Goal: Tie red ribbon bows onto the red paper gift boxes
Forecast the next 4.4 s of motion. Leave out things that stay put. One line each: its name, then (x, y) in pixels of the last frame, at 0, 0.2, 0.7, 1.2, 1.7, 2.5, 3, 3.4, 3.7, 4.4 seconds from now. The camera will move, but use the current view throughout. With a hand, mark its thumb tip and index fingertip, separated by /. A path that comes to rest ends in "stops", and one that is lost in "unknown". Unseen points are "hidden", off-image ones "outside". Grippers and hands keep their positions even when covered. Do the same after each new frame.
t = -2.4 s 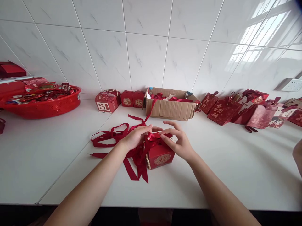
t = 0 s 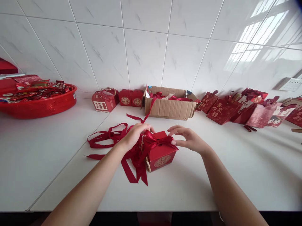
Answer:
red satin ribbon bow: (158, 142) (159, 141) (164, 140) stops
left hand: (150, 126)/(154, 135) (156, 130)/(154, 137) (164, 141)/(160, 140) (164, 141)/(159, 140) (164, 140)/(159, 138) (166, 143)/(159, 141) stops
right hand: (172, 141)/(169, 137) (171, 134)/(170, 137) (173, 130)/(170, 135) (174, 142)/(168, 133) (169, 138)/(163, 137) (169, 136)/(167, 132) (173, 136)/(174, 140) (173, 136)/(172, 139) (173, 135)/(170, 135) (174, 137)/(175, 137)

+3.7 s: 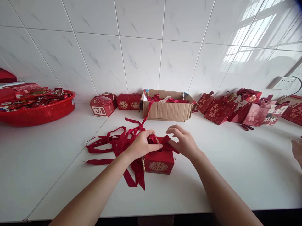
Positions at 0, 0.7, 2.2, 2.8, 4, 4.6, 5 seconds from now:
red gift box with gold round emblem: (159, 160) (159, 160) (161, 157) (161, 157) (196, 127) (231, 129) (286, 138)
red satin ribbon bow: (161, 143) (162, 143) (158, 142) (158, 143) (199, 116) (235, 120) (286, 128)
left hand: (163, 146)/(156, 144) (163, 146)/(156, 145) (148, 124)/(148, 140) (142, 122)/(146, 138) (154, 138)/(151, 138) (155, 139)/(152, 136) (155, 141)/(153, 139)
right hand: (171, 138)/(167, 137) (172, 139)/(173, 139) (166, 136)/(170, 134) (176, 137)/(173, 130) (197, 128)/(208, 118) (201, 125)/(212, 118) (205, 130)/(218, 127)

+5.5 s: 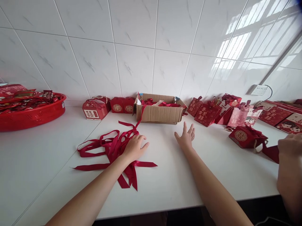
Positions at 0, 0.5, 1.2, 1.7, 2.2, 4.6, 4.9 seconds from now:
pile of red ribbons: (116, 149) (116, 149) (163, 143) (166, 136) (170, 133) stops
red gift box with cord handle: (94, 110) (94, 110) (94, 110) (94, 110) (95, 109) (149, 144) (148, 145)
long red satin ribbon: hidden hidden hidden hidden hidden (198, 100) (167, 106)
left hand: (147, 141)/(146, 141) (117, 128)/(112, 128) (165, 145)/(166, 139) (107, 125)/(105, 123) (103, 116)/(86, 113) (137, 162)/(140, 130) (140, 124)/(143, 111)
right hand: (176, 133)/(185, 123) (169, 133)/(173, 123) (165, 134)/(166, 127) (167, 137)/(168, 133) (170, 135)/(174, 132) (202, 93)/(199, 87) (170, 110)/(169, 100)

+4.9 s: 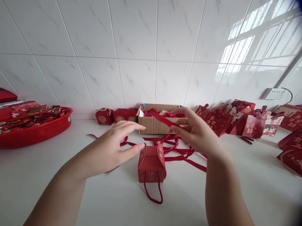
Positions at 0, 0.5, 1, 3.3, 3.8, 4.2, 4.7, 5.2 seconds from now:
long red satin ribbon: (169, 123) (156, 151) (139, 127) hidden (191, 148) (176, 148) (189, 178) (189, 179)
left hand: (138, 146)/(143, 129) (150, 152)/(147, 163) (95, 113)/(83, 139) unknown
right hand: (173, 129)/(171, 117) (158, 158)/(153, 147) (183, 130)/(201, 146) unknown

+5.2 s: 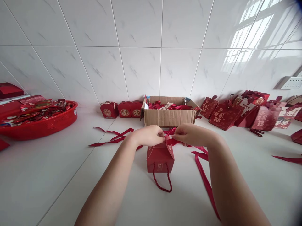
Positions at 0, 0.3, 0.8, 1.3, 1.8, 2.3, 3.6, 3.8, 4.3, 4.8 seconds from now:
red gift box with cord handle: (160, 158) (160, 156) (161, 157) (162, 156) (161, 156) (160, 156) (161, 156) (159, 158) (159, 161) (156, 173)
long red satin ribbon: (201, 169) (196, 161) (177, 136) (182, 138) (178, 154) (179, 154) (147, 132) (146, 134) (147, 136) (142, 146)
left hand: (164, 141)/(163, 142) (158, 120)/(158, 126) (160, 148)/(150, 144) (152, 141)/(151, 134) (151, 139)/(150, 134) (150, 140)/(150, 134) (100, 88)/(101, 90) (97, 89)/(97, 90) (121, 92)/(121, 93) (130, 100)/(129, 86)
right hand: (172, 139)/(185, 144) (167, 134)/(165, 135) (203, 101)/(199, 108) (176, 121)/(179, 127) (163, 139)/(167, 143) (163, 137)/(166, 142) (183, 154)/(179, 144) (178, 154)/(177, 146) (179, 123)/(180, 122) (183, 126)/(179, 118)

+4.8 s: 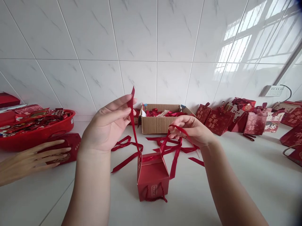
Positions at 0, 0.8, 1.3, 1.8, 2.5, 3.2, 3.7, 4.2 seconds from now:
red gift box with cord handle: (153, 178) (158, 175) (158, 176) (157, 177) (157, 174) (159, 175) stops
long red satin ribbon: (139, 151) (146, 151) (144, 149) (144, 149) (144, 149) (149, 141) (153, 142) (152, 132)
left hand: (129, 109)/(129, 98) (147, 110)/(147, 103) (144, 106)/(145, 102) (144, 105)/(144, 104) (149, 109)/(145, 107) (167, 124)/(163, 123) (169, 129)/(163, 128) (154, 124)/(160, 120)
right hand: (178, 132)/(174, 125) (174, 116)/(173, 120) (174, 117)/(174, 121) (174, 116)/(174, 124) (172, 116)/(171, 121) (166, 126)/(165, 136) (169, 121)/(168, 130) (169, 134)/(162, 139)

